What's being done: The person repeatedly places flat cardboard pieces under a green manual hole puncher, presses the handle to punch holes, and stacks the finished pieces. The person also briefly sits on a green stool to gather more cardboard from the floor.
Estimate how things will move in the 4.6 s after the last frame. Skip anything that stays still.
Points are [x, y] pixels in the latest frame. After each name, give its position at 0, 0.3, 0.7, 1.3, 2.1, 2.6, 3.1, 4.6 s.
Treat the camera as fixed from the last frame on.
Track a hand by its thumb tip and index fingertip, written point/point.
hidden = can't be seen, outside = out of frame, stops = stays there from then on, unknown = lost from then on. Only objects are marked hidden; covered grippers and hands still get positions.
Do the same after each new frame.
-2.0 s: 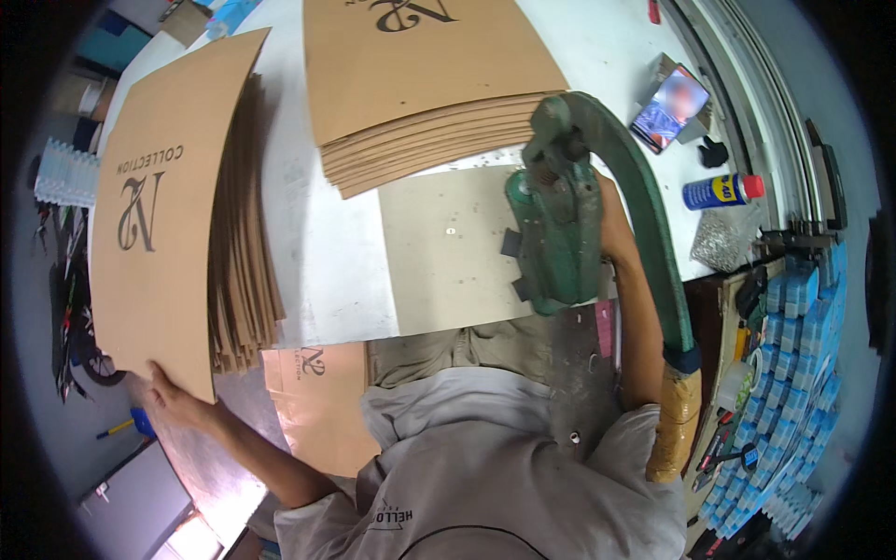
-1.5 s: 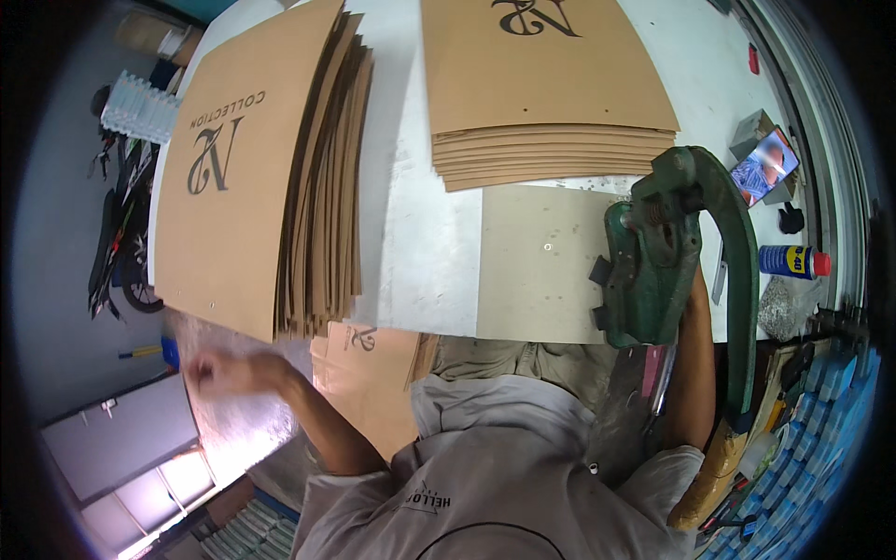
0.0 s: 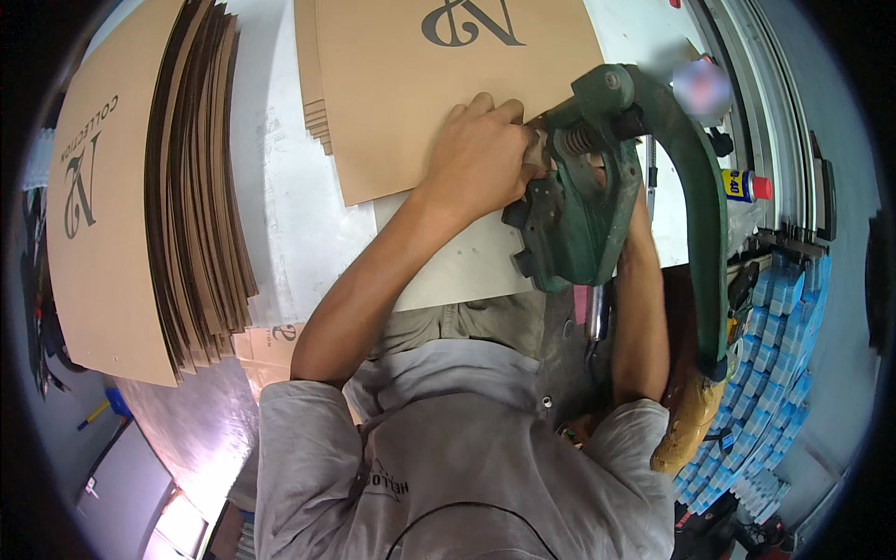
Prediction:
brown paper bag with logo: [455, 59] [441, 67] [445, 47] [438, 30] [444, 30] [449, 23] [455, 16] [522, 45]
green punch press lever with taped grip: [704, 217] [690, 245] [702, 235] stops
left hand: [537, 169]/[525, 147] [534, 165]/[519, 146] [522, 144]/[525, 125] [446, 157]/[465, 116] [440, 133]/[467, 100] [446, 130]/[470, 99] [406, 136]/[457, 98] [515, 152]/[527, 133]
right hand: [594, 161]/[581, 157] [689, 371]/[723, 289] [739, 252]/[742, 188] [593, 177]/[599, 164] [589, 170]/[597, 155] [585, 178]/[591, 160] [568, 159]/[572, 145] [580, 149]/[578, 137]

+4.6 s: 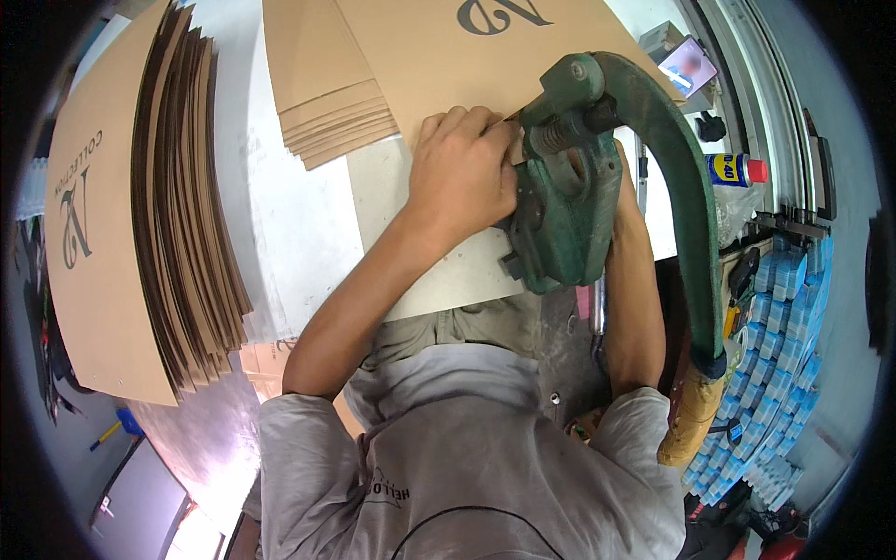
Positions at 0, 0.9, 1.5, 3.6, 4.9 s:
brown paper bag with logo: [497, 42] [488, 56] [445, 13] [443, 64] [445, 42]
green punch press lever with taped grip: [697, 224] [678, 235] [677, 207] [645, 208] [702, 223]
left hand: [497, 152]/[508, 132] [520, 162]/[512, 141] [431, 80]/[442, 68] [519, 164]/[513, 144] [434, 137]/[480, 98]
right hand: [567, 144]/[565, 131] [640, 349]/[646, 274] [628, 173]/[629, 161] [611, 362]/[631, 287] [549, 149]/[545, 127]

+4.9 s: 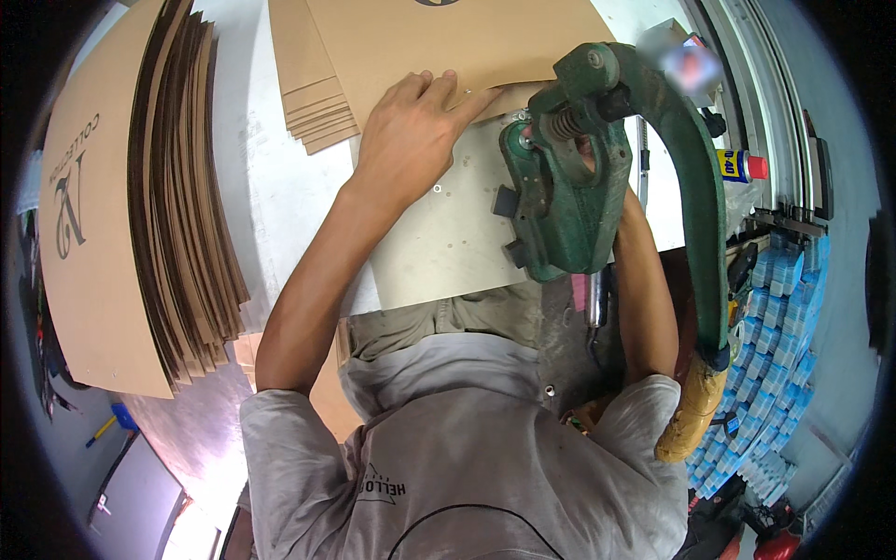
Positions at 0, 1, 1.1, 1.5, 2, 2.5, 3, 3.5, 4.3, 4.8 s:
brown paper bag with logo: [451, 31] [493, 39] [494, 34] outside [59, 227] [70, 211] stops
brown paper bag with logo: [297, 42] [297, 42] [297, 42] [297, 42] [297, 42] [297, 42] outside [436, 43] [416, 25] [422, 24]
green punch press lever with taped grip: [703, 217] [661, 184] [694, 216] [704, 214] stops
left hand: [439, 124]/[487, 86] [529, 156]/[520, 126] [525, 157]/[517, 128] [353, 38]/[362, 28] [99, 391]/[104, 376] [424, 92]/[407, 80] [455, 69]/[467, 56] [523, 150]/[517, 132] [489, 124]/[501, 104] [404, 130]/[437, 94]
right hand: [552, 140]/[548, 118] [590, 367]/[625, 264] [675, 364]/[735, 218] [610, 184]/[611, 168] [602, 172]/[606, 153] [565, 143]/[557, 127] [584, 124]/[569, 116] [585, 146]/[575, 141] [650, 174]/[648, 159] [560, 141]/[555, 121]

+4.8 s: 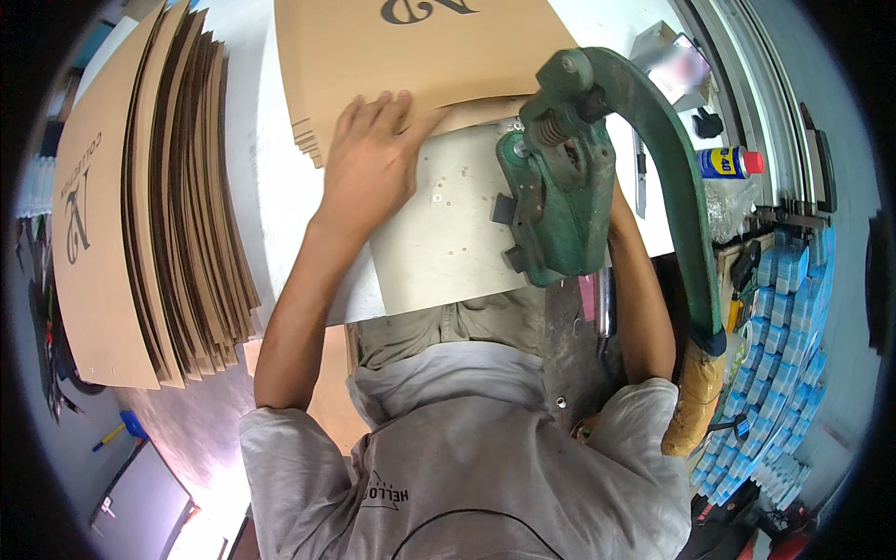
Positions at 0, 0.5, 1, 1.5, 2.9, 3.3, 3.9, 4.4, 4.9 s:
brown paper bag with logo: [423, 42] [477, 49] [455, 22] [454, 22] [505, 67] [480, 39] [361, 10] [363, 21] [388, 35]
green punch press lever with taped grip: [686, 210] [686, 210] [686, 210] [686, 210] [646, 195] [689, 206] stops
left hand: [408, 143]/[438, 109] [476, 140]/[494, 122] [429, 106]/[452, 85] [433, 105]/[460, 89] [526, 165]/[516, 147] [473, 109]/[473, 97] [410, 72]/[412, 82] [385, 105]/[380, 78] [419, 105]/[422, 81]

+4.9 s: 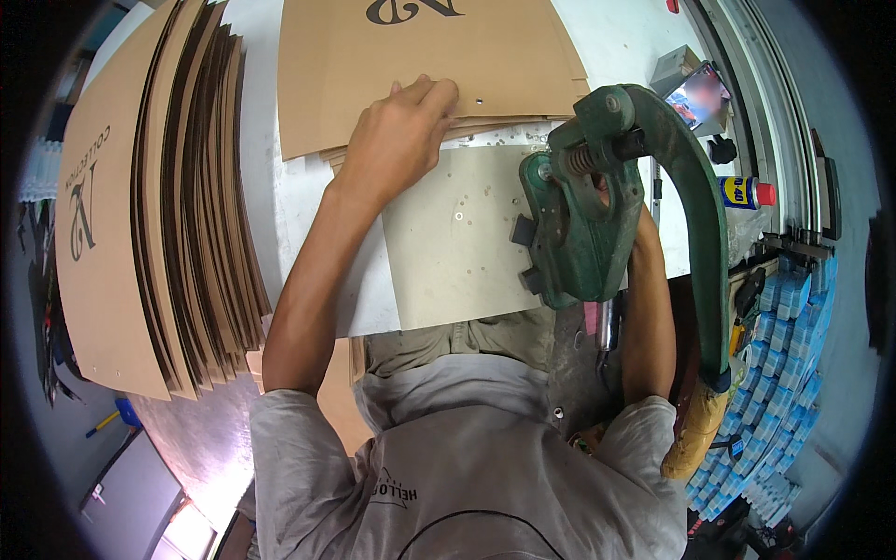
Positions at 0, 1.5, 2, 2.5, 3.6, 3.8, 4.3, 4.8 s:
brown paper bag with logo: [417, 45] [456, 84] [459, 81] [447, 90] [451, 43] [458, 44] [480, 49] [518, 65]
green punch press lever with taped grip: [707, 245] [707, 245] [707, 245] [700, 269] [706, 240] stops
left hand: [443, 118]/[447, 94] [545, 186]/[537, 167] [552, 181]/[541, 167] [544, 184]/[532, 160] [408, 153]/[469, 111] [417, 148]/[470, 113] [457, 145]/[485, 120] [538, 181]/[541, 159]
right hand: [572, 199]/[577, 157] [589, 176]/[581, 172] [629, 183]/[625, 174] [677, 410]/[717, 287] [607, 204]/[611, 179] [575, 187]/[576, 162] [572, 179]/[568, 153] [597, 168]/[583, 169]

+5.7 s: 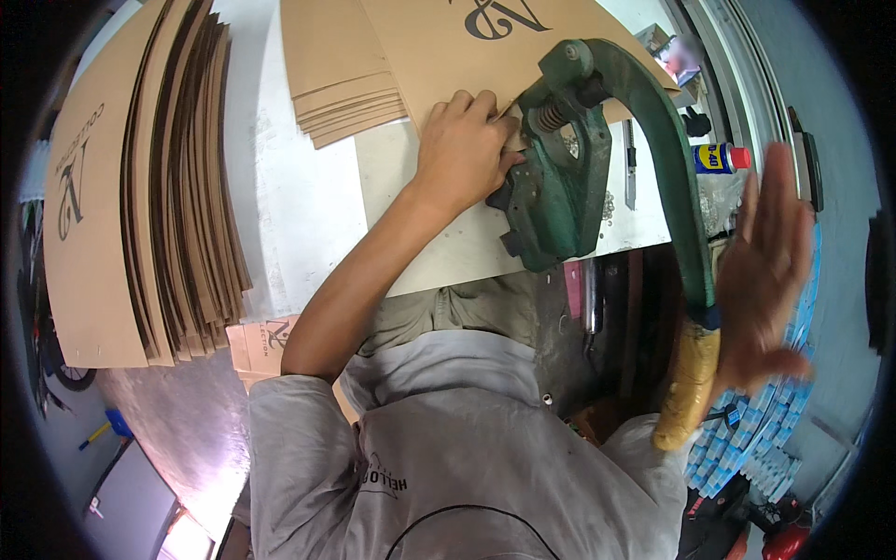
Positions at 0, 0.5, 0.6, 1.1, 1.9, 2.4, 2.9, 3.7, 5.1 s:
brown paper bag with logo: [493, 42] [496, 45] [496, 48] [481, 52] [493, 50] outside outside outside outside
green punch press lever with taped grip: [678, 189] [678, 184] [678, 183] [645, 175] [679, 194] [670, 163] stops
left hand: [518, 158]/[508, 127] [522, 155]/[512, 132] [524, 155]/[515, 131] [519, 151]/[509, 127] [511, 146]/[505, 123] outside outside [305, 61]/[313, 35] [275, 65]/[286, 42]
right hand: [795, 341]/[778, 162] [760, 455]/[744, 243] [713, 490]/[710, 272] [567, 385]/[579, 273] [708, 426]/[691, 301] [665, 272]/[658, 244] [612, 250]/[604, 250] [310, 97]/[322, 43] [281, 96]/[287, 41]

